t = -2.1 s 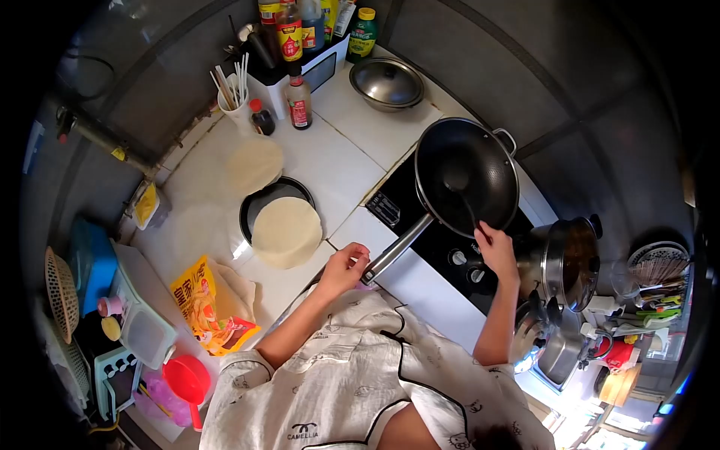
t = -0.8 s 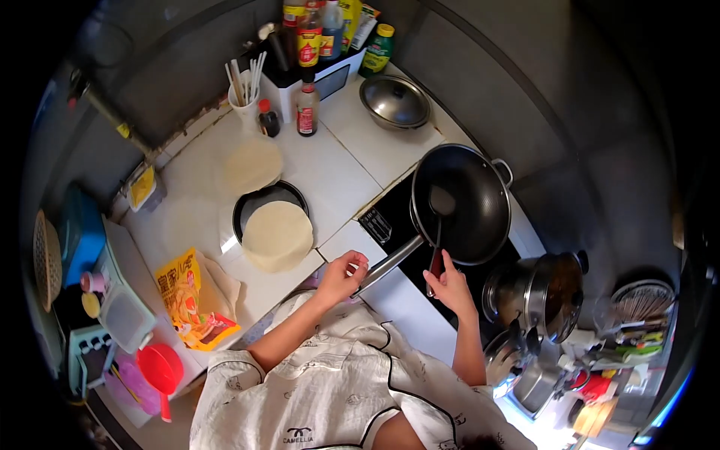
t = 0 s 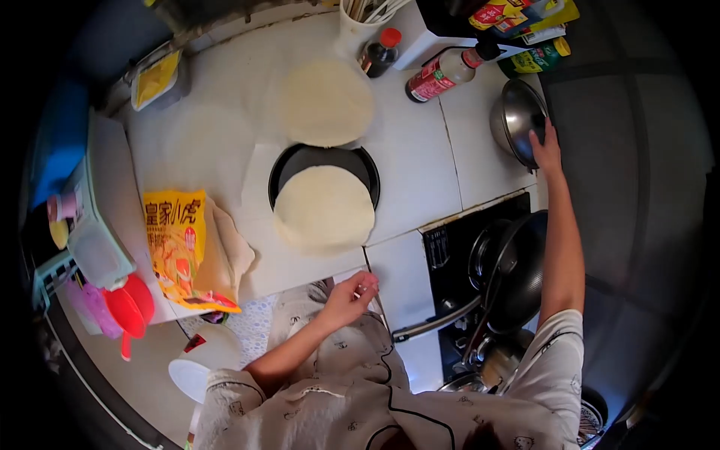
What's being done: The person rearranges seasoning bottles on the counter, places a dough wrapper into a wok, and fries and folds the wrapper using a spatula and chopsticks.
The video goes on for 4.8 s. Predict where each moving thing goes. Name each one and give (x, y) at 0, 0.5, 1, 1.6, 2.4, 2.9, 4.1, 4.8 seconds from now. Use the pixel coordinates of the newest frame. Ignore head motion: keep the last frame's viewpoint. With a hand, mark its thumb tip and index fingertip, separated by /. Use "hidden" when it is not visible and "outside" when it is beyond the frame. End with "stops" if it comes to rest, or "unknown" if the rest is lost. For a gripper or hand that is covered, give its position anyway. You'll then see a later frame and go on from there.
steel lid with black knob: (525, 121) (524, 119) (444, 154) stops
black-capped bottle with pink-red label: (446, 73) (446, 73) (446, 73) (473, 67) (529, 63) (540, 34) outside outside
white, green and orange seasoning packets: (544, 35) (544, 35) (544, 35) (544, 35) (544, 35) (567, 2) (580, 20) (589, 8)
left hand: (375, 289)/(375, 284) (377, 224)/(379, 222) (401, 144)/(402, 143) (413, 153)/(416, 152) (393, 174)/(397, 176) (397, 162)/(401, 162) (573, 32)/(571, 11) (566, 52)/(581, 30)
right hand: (531, 131)/(547, 117) (534, 121)/(539, 110) (451, 166)/(451, 147) (493, 57)/(509, 56) (546, 55)/(559, 57) outside/(570, 0) unknown

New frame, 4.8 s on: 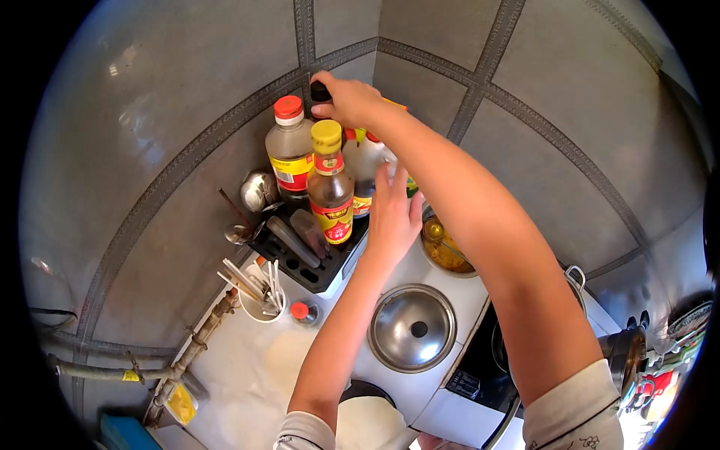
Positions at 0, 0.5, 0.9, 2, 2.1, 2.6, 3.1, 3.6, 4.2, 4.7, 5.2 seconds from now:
metal spatula with red-brown handle: (532, 382) (532, 382) (532, 382) (532, 382) (532, 382) (532, 382) (532, 382) (532, 382) (512, 340) (403, 319) (398, 296)
small steel ladle: (444, 241) (444, 241) (444, 241) (444, 241) (444, 241) (444, 241) (444, 241) (444, 241) (444, 241) (453, 250) (473, 245)
yellow seasoning pouch: (362, 135) (362, 135) (362, 135) (376, 126) (380, 122) (373, 128) (385, 156) stops
white, green and orange seasoning packets: (393, 109) (387, 125) (392, 123) hidden hidden hidden hidden hidden hidden hidden hidden
left hand: (416, 197)/(407, 157) (387, 182)/(381, 159) (392, 185)/(385, 160) (393, 181)/(386, 178) (399, 179)/(391, 186) (392, 178)/(387, 175) (384, 277)/(367, 264) (455, 395)/(456, 387) (515, 417)/(510, 411) (421, 389)/(420, 378) (416, 373)/(407, 365)
right hand: (312, 115)/(315, 84) (378, 118)/(385, 113) (385, 144)/(397, 132) (371, 151)/(384, 145) (377, 143)/(385, 136) (374, 154)/(379, 148) (447, 206)/(450, 203) (553, 387)/(560, 383) outside/(498, 433) (484, 262)/(493, 264) (493, 238)/(493, 237)

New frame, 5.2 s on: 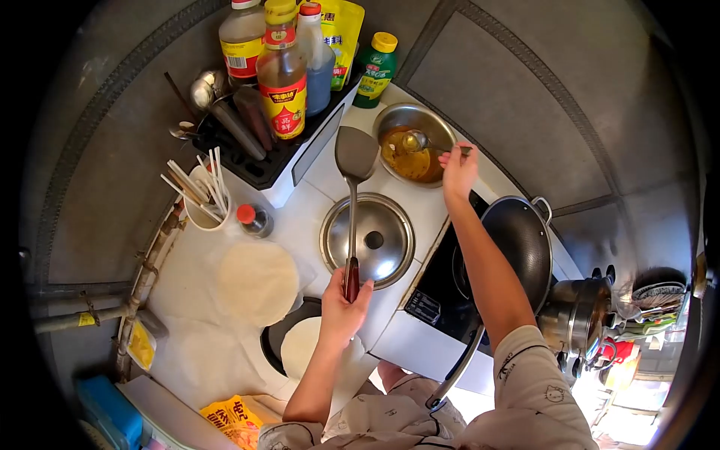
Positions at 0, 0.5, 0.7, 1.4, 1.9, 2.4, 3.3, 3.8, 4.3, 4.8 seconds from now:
metal spatula with red-brown handle: (353, 205) (385, 181) (417, 186) (503, 256) (496, 260) (463, 205) (498, 258) (544, 332) (551, 344) (549, 339)
small steel ladle: (434, 147) (476, 157) (482, 165) (543, 294) (545, 285) (522, 196) (426, 165) stops
left hand: (370, 282)/(361, 274) (392, 234)/(388, 236) (422, 236)/(419, 239) (473, 316)/(472, 306) (479, 315)/(474, 307) (464, 257)/(463, 260) (495, 324)/(467, 294) (478, 369)/(472, 366) (501, 375)/(492, 381) (464, 380)/(462, 368)
right hand: (456, 145)/(456, 145) (519, 172)/(513, 167) (532, 188)/(525, 183) (568, 311)/(566, 306) (573, 314)/(568, 308) (568, 232)/(560, 226) (486, 323)/(472, 319) (550, 373)/(542, 369) (552, 384)/(547, 378) (548, 379)/(543, 374)

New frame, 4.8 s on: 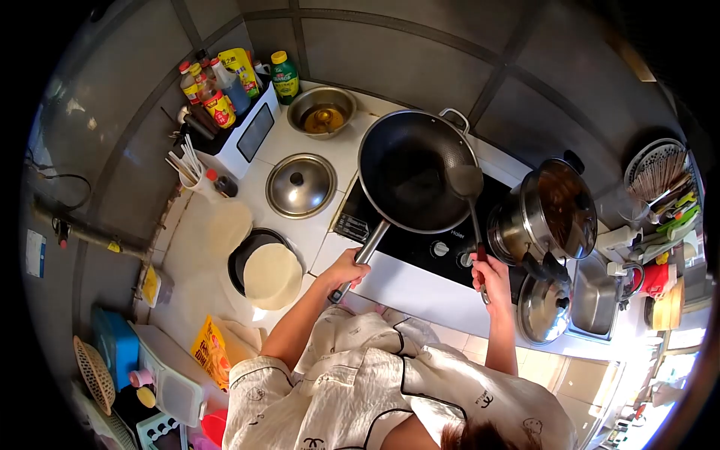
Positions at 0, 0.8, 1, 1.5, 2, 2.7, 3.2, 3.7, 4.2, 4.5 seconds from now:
metal spatula with red-brown handle: (475, 223) (472, 223) (471, 222) (467, 218) (463, 219) (474, 218) (472, 220) (463, 217) (451, 215) (447, 214)
left hand: (369, 269)/(369, 261) (367, 265)/(361, 261) (367, 253)/(359, 251) (362, 251)/(359, 245) (368, 256)/(363, 250) (364, 237)/(357, 231) (338, 222)/(339, 214) (336, 244)/(333, 241) (342, 256)/(343, 250) (348, 259)/(349, 256)
right hand: (476, 262)/(471, 259) (474, 266)/(471, 258) (474, 266)/(473, 258) (472, 268)/(472, 269) (466, 269)/(464, 264) (479, 265)/(477, 267) (477, 265)/(474, 260) (470, 262)/(468, 260) (461, 262)/(459, 260) (457, 262)/(456, 253)

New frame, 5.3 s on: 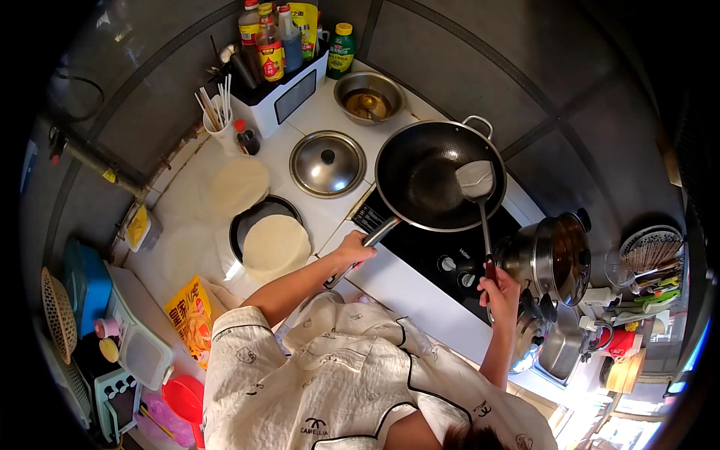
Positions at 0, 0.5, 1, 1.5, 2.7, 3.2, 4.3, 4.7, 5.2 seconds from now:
metal spatula with red-brown handle: (485, 228) (491, 235) (490, 238) (508, 240) (469, 233) (464, 224) (488, 232) (517, 242) (521, 251)
black wok with steel handle: (440, 177) (442, 182) (439, 174) (451, 179) (451, 187) stops
round dough wrapper: (276, 247) (276, 247) (276, 247) (276, 247) (276, 247) (275, 248) (309, 188) (448, 196) (445, 197)
left hand: (374, 253)/(368, 254) (376, 258)/(373, 251) (371, 250)/(367, 245) (376, 242)/(373, 232) (404, 258)/(389, 253) (268, 271)/(267, 282) (311, 161)/(307, 154) (470, 157)/(467, 161) (435, 181)/(433, 176)
right hand: (484, 277)/(482, 271) (486, 283)/(484, 281) (484, 281)/(481, 283) (495, 281)/(492, 272) (468, 268)/(467, 264) (467, 262)/(465, 254) (479, 272)/(476, 268) (492, 284)/(491, 283) (497, 288)/(495, 289)

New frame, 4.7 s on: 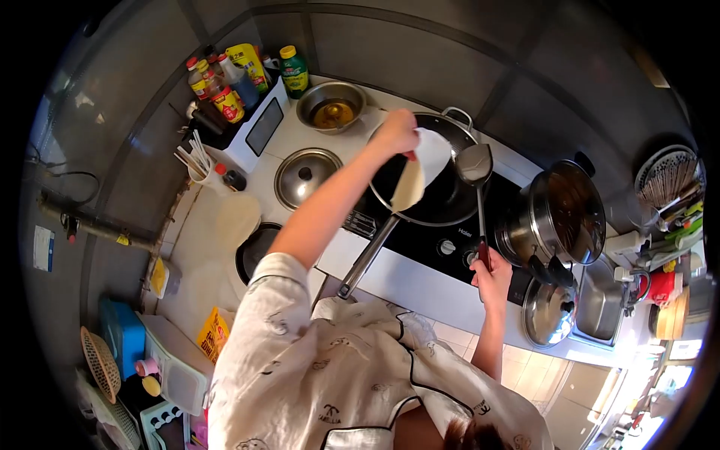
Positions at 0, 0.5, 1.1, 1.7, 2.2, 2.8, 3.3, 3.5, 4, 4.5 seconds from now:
metal spatula with red-brown handle: (480, 210) (487, 219) (443, 216) (446, 207) (435, 191) (445, 186) (439, 201) (426, 205) stops
left hand: (416, 135)/(414, 140) (406, 168)/(404, 163) (374, 167)/(369, 166) (348, 239)/(350, 240) (371, 259)/(366, 259) (374, 262)/(369, 265) (368, 254)/(357, 241) (404, 243)/(399, 233) (418, 245)/(413, 241) (371, 247)/(366, 242)
right hand: (476, 260)/(476, 259) (483, 264)/(482, 265) (458, 249)/(455, 241) (478, 243)/(476, 221) (470, 219)/(465, 201) (482, 220)/(480, 203) (453, 230)/(460, 217) (459, 226)/(452, 228) (446, 242)/(455, 243) (457, 239)/(461, 242)

